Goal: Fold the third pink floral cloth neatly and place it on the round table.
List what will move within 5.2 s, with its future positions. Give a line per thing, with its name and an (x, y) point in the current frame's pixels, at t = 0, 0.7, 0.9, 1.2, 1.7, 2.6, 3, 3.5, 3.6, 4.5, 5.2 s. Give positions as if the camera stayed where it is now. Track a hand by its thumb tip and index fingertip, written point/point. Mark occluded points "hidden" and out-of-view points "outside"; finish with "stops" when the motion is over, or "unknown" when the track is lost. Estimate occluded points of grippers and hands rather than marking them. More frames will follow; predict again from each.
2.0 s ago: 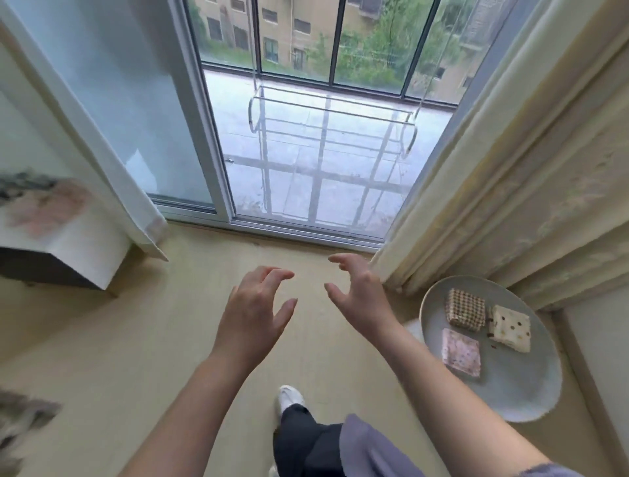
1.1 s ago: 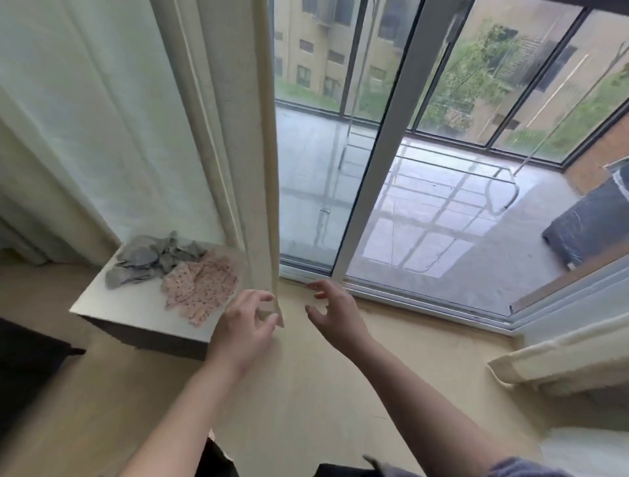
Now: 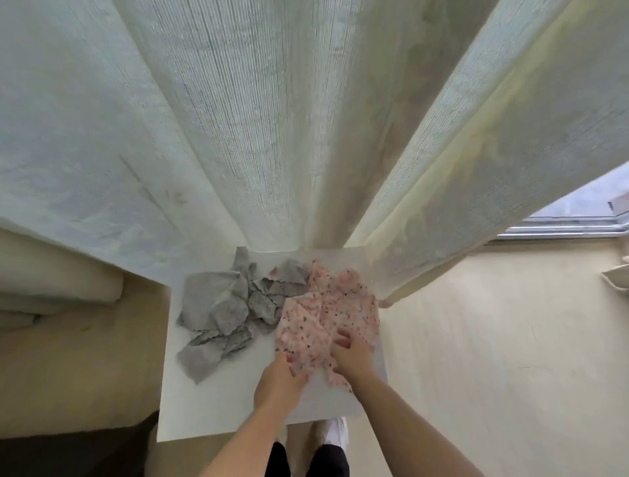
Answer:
pink floral cloth: (304, 332) (306, 337) (300, 333) (289, 267) (307, 96) (178, 149) (267, 214) (263, 222) (267, 233) hidden (234, 183)
left hand: (307, 366)/(296, 362) (300, 287)/(302, 300) (223, 198)/(231, 239) unknown
right hand: (326, 345)/(334, 333) (312, 338)/(309, 309) (313, 284)/(335, 346) unknown

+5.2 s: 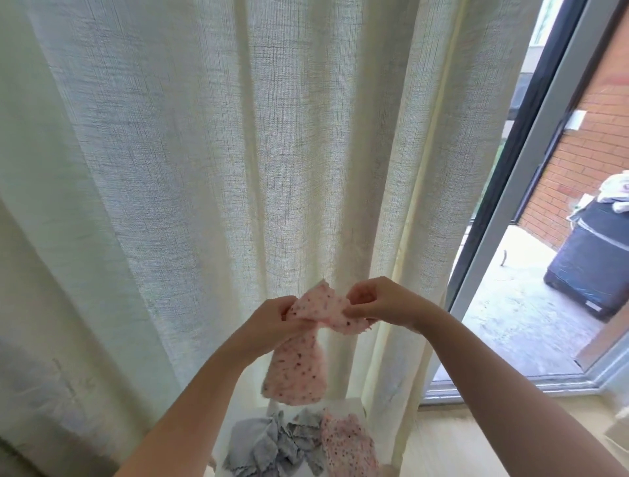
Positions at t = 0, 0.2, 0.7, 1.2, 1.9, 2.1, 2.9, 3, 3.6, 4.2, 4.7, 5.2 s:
pink floral cloth: (310, 339) (315, 348) (321, 335) (327, 341) (319, 344) (317, 344) (320, 342) (326, 339) (312, 319) (315, 349) (316, 344) (322, 341)
left hand: (318, 322)/(312, 319) (317, 301)/(315, 304) (303, 302)/(306, 288) (301, 301)/(304, 304) (307, 304)/(315, 306) (306, 303)/(313, 303) (297, 312)/(293, 316) (293, 319)/(284, 320) (293, 274)/(301, 276) (291, 307)/(295, 314) (293, 318)/(299, 314) (309, 327)/(295, 307)
right hand: (343, 315)/(343, 310) (332, 307)/(333, 308) (330, 299)/(332, 300) (334, 301)/(354, 299) (340, 304)/(342, 301) (343, 300)/(343, 296) (341, 307)/(339, 304) (345, 305)/(344, 302) (333, 279)/(317, 301) (331, 320)/(322, 318) (332, 327)/(327, 315) (330, 318)/(330, 324)

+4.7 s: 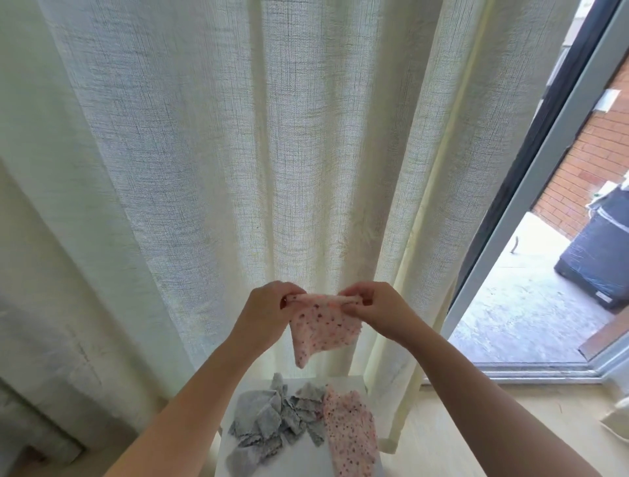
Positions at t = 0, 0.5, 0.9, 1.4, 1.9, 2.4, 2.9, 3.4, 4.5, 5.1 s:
pink floral cloth: (323, 325) (330, 322) (337, 312) (307, 337) (308, 338) (317, 314) (320, 319) (324, 331) (311, 318) (340, 317)
left hand: (301, 297)/(307, 294) (317, 308)/(304, 287) (322, 322)/(319, 311) (315, 313)/(320, 309) (295, 322)/(287, 321) (294, 294)/(296, 293) (294, 293)/(302, 312) (310, 305)/(315, 308) (256, 290)/(287, 305) (346, 345)/(327, 304)
right hand: (340, 308)/(336, 296) (339, 299)/(339, 306) (351, 289)/(349, 293) (337, 320)/(327, 309) (331, 318)/(336, 320) (342, 291)/(340, 282) (347, 278)/(343, 280) (345, 296)/(348, 298) (350, 294)/(331, 300) (346, 272)/(338, 262)

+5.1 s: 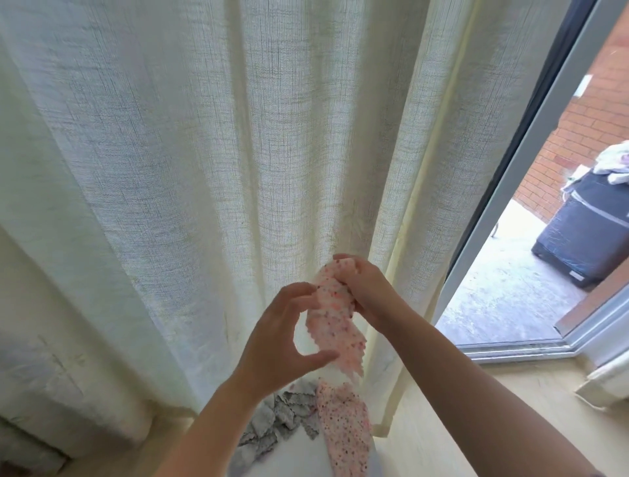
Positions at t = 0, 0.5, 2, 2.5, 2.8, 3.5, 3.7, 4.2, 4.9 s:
pink floral cloth: (334, 315) (326, 305) (286, 305) (318, 288) (296, 298) (316, 328) (324, 329) (279, 383) (291, 414)
left hand: (343, 346)/(321, 303) (327, 303)/(327, 295) (282, 277)/(279, 273) (292, 264)/(292, 261) (293, 240)/(296, 246) (291, 283)/(309, 294) (301, 302)/(308, 298) (286, 336)/(297, 351) (269, 408)/(260, 408)
right hand: (338, 268)/(330, 258) (348, 271)/(336, 266) (336, 282)/(343, 285) (340, 246)/(338, 242) (326, 279)/(314, 279) (337, 293)/(327, 302) (340, 294)/(327, 302) (309, 350)/(303, 340) (316, 402)/(323, 400)

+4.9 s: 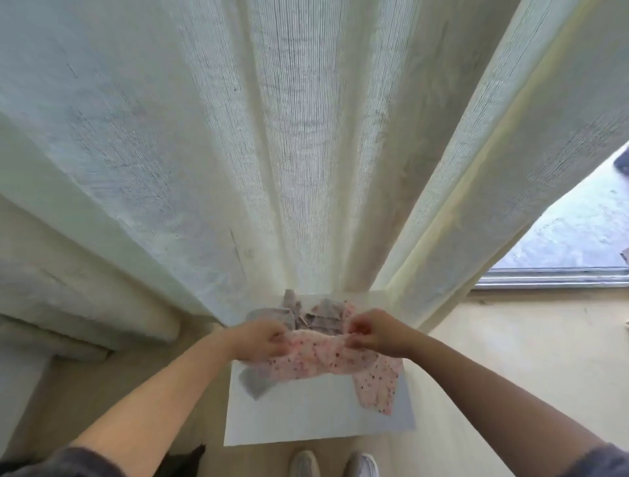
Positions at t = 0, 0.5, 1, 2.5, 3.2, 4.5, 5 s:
pink floral cloth: (314, 355) (327, 367) (325, 366) (320, 335) (354, 310) (382, 211) (423, 212)
left hand: (287, 346)/(276, 346) (302, 388)/(318, 362) (291, 368)/(291, 368) (315, 322)/(319, 320) (335, 271)/(338, 273) (381, 58)/outside (389, 160)/(362, 138)
right hand: (345, 342)/(355, 342) (342, 370)/(346, 373) (361, 367)/(361, 371) (321, 339)/(329, 337) (382, 246)/(355, 271) (425, 113)/(421, 124) (453, 116)/(487, 140)

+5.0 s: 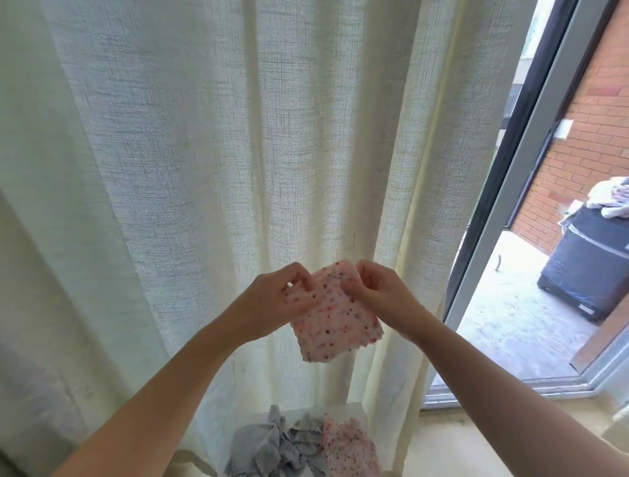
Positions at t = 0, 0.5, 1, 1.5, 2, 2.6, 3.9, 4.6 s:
pink floral cloth: (333, 314) (345, 318) (343, 320) (328, 314) (299, 314) (410, 305) outside outside
left hand: (319, 297)/(311, 291) (321, 309)/(312, 307) (329, 307)/(326, 297) (300, 296)/(299, 295) (285, 284)/(281, 283) (378, 277)/(386, 269) outside outside
right hand: (341, 282)/(350, 290) (348, 286)/(358, 295) (346, 288)/(358, 296) (347, 295)/(348, 275) (331, 305)/(332, 300) (431, 290)/(432, 270) outside outside

